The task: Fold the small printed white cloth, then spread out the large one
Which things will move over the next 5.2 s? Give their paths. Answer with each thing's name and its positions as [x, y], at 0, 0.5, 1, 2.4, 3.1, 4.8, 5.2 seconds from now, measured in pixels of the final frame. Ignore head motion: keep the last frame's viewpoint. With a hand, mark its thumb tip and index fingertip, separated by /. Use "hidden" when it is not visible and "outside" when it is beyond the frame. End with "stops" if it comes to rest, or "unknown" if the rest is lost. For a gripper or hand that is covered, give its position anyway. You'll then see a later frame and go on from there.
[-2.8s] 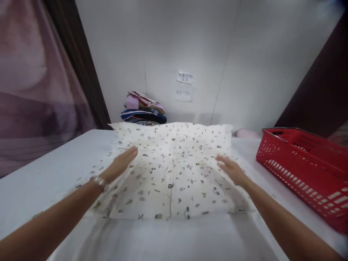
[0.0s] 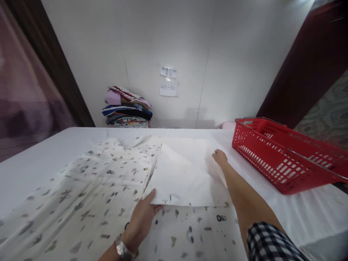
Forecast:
large printed white cloth: [144, 192] [127, 210] [122, 212] [120, 218] [123, 216] [126, 225] [126, 228]
left hand: [156, 190]/[158, 185] [138, 214]/[143, 207] [139, 224]/[141, 220] [136, 240]/[140, 241] [146, 242]/[155, 228] [138, 182]/[143, 176] [133, 183]/[135, 186]
right hand: [213, 155]/[213, 154] [169, 195]/[166, 192] unknown

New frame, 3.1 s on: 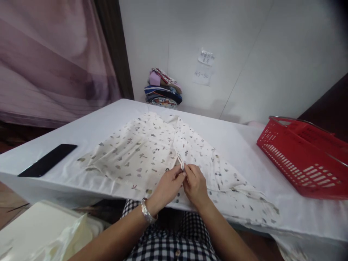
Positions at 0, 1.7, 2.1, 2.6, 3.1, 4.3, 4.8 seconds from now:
large printed white cloth: [171, 156] [170, 164] [171, 164] [170, 163] [170, 163] [173, 161] [170, 167]
left hand: [185, 173]/[190, 170] [177, 142]/[179, 140] [177, 140]/[175, 144] [173, 138]/[168, 143] [172, 140]/[168, 145] [180, 172]/[177, 172] [154, 155]/[157, 153]
right hand: [185, 174]/[182, 164] [287, 159]/[286, 157] [274, 148]/[272, 149] [267, 151]/[266, 152] [265, 151]/[264, 150] [206, 181]/[207, 187] [205, 192]/[204, 196]

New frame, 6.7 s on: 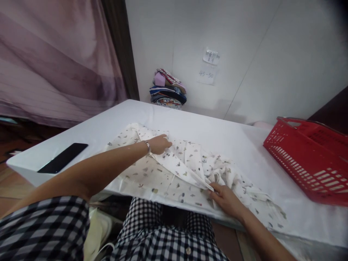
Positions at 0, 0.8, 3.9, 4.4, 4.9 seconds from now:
large printed white cloth: [182, 168] [173, 169] [182, 173] [191, 151] [199, 133]
left hand: [162, 148]/[166, 150] [147, 170]/[145, 166] unknown
right hand: [210, 191]/[208, 194] [219, 167]/[216, 165] [258, 159]/[268, 166] unknown

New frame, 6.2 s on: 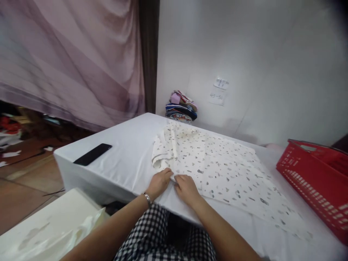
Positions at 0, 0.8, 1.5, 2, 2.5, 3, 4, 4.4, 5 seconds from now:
large printed white cloth: [212, 163] [210, 162] [214, 165] [212, 164] [213, 165] [208, 162] [192, 160] [194, 158] [196, 154]
left hand: [168, 177]/[174, 176] [161, 156]/[161, 154] [166, 158]/[166, 159] [171, 158]/[170, 159] [170, 159]/[170, 161] [140, 139]/[143, 141] [115, 156]/[112, 152] [115, 158]/[112, 154] [145, 138]/[145, 139]
right hand: [177, 184]/[173, 179] [170, 183]/[167, 182] [171, 182]/[167, 181] [171, 182]/[167, 181] [171, 182]/[168, 182] [172, 182]/[168, 181] [151, 178]/[150, 179] [134, 190]/[134, 175] [154, 173]/[154, 160]

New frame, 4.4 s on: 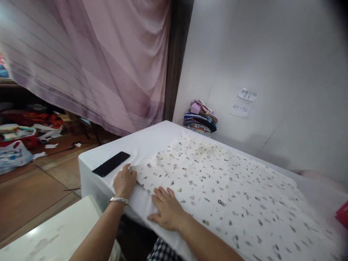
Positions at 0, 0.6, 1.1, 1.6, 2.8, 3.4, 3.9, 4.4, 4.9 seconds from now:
large printed white cloth: [220, 185] [222, 179] [221, 175] [218, 172] [218, 173] [216, 179] [208, 176] [211, 177] [213, 177]
left hand: [132, 170]/[130, 164] [163, 149]/[163, 150] [173, 144]/[170, 144] [172, 139]/[167, 139] [162, 148]/[158, 148] [143, 157]/[139, 159] unknown
right hand: [148, 218]/[150, 197] [172, 199]/[172, 180] [208, 195]/[207, 184] [209, 197]/[209, 182] [209, 194]/[207, 184] [207, 200]/[207, 190] outside/[266, 246] [292, 242]/[289, 229] [249, 181]/[251, 178]

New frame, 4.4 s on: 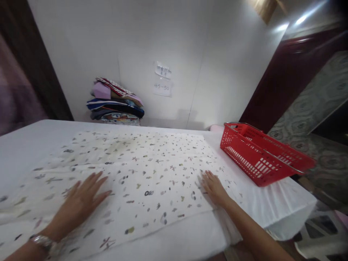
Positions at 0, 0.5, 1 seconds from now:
right hand: [203, 184]/[202, 176] [177, 156]/[180, 152] [168, 145]/[172, 142]

